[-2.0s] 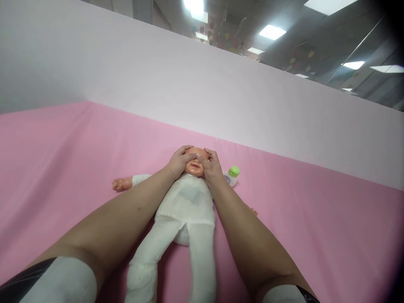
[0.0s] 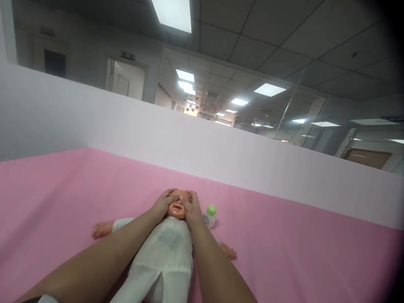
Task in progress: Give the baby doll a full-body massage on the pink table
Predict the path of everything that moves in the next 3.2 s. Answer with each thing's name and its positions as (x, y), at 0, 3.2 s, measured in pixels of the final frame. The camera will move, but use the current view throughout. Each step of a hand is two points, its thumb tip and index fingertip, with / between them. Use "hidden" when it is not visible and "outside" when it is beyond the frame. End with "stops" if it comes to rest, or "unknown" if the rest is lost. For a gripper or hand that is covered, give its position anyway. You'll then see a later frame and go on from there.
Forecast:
right hand: (183, 197)/(187, 192) (193, 193)/(187, 198)

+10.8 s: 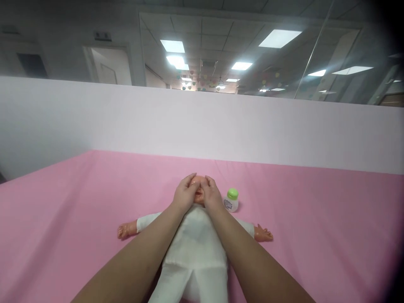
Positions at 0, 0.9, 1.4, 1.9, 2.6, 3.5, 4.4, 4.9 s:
baby doll in white outfit: (196, 247) (194, 244) (192, 243) (192, 242) (188, 243) (192, 246) (198, 241) (193, 238)

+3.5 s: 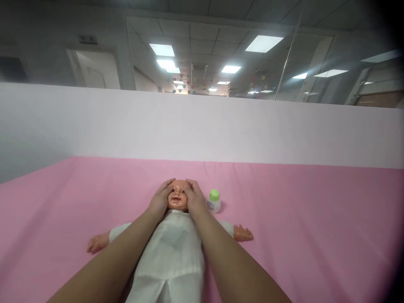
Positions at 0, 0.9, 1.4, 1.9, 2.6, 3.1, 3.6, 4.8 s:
baby doll in white outfit: (172, 253) (181, 247) (176, 245) (177, 250) (175, 251) (175, 250) (175, 251) (177, 237)
left hand: (175, 185)/(175, 179) (177, 186)/(178, 180) (177, 189)/(177, 181) (180, 188)/(180, 180) (176, 188)/(177, 180) (177, 187)/(178, 181) (178, 199)/(176, 179) (173, 184)/(174, 179)
right hand: (186, 186)/(186, 180) (187, 187)/(190, 182) (184, 192)/(189, 182) (184, 189)/(190, 183) (188, 191)/(189, 181) (187, 187)/(189, 183) (186, 189)/(194, 178) (191, 186)/(191, 178)

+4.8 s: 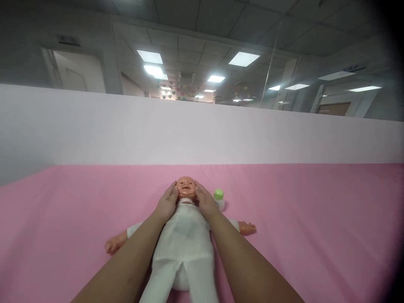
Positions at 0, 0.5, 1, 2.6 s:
left hand: (177, 186)/(176, 182) (184, 193)/(175, 182) (178, 186)/(173, 182) (185, 196)/(175, 183)
right hand: (196, 186)/(194, 180) (188, 195)/(195, 180) (195, 187)/(192, 182) (191, 194)/(195, 182)

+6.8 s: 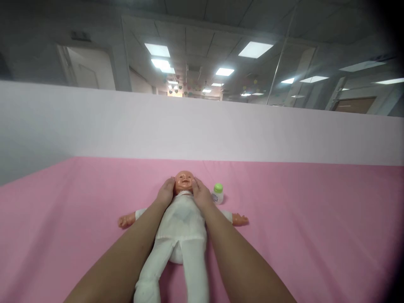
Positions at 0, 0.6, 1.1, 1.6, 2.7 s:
right hand: (194, 180)/(194, 177) (213, 200)/(215, 180) (217, 201)/(215, 183) (216, 204)/(214, 184) (158, 275)/(162, 217)

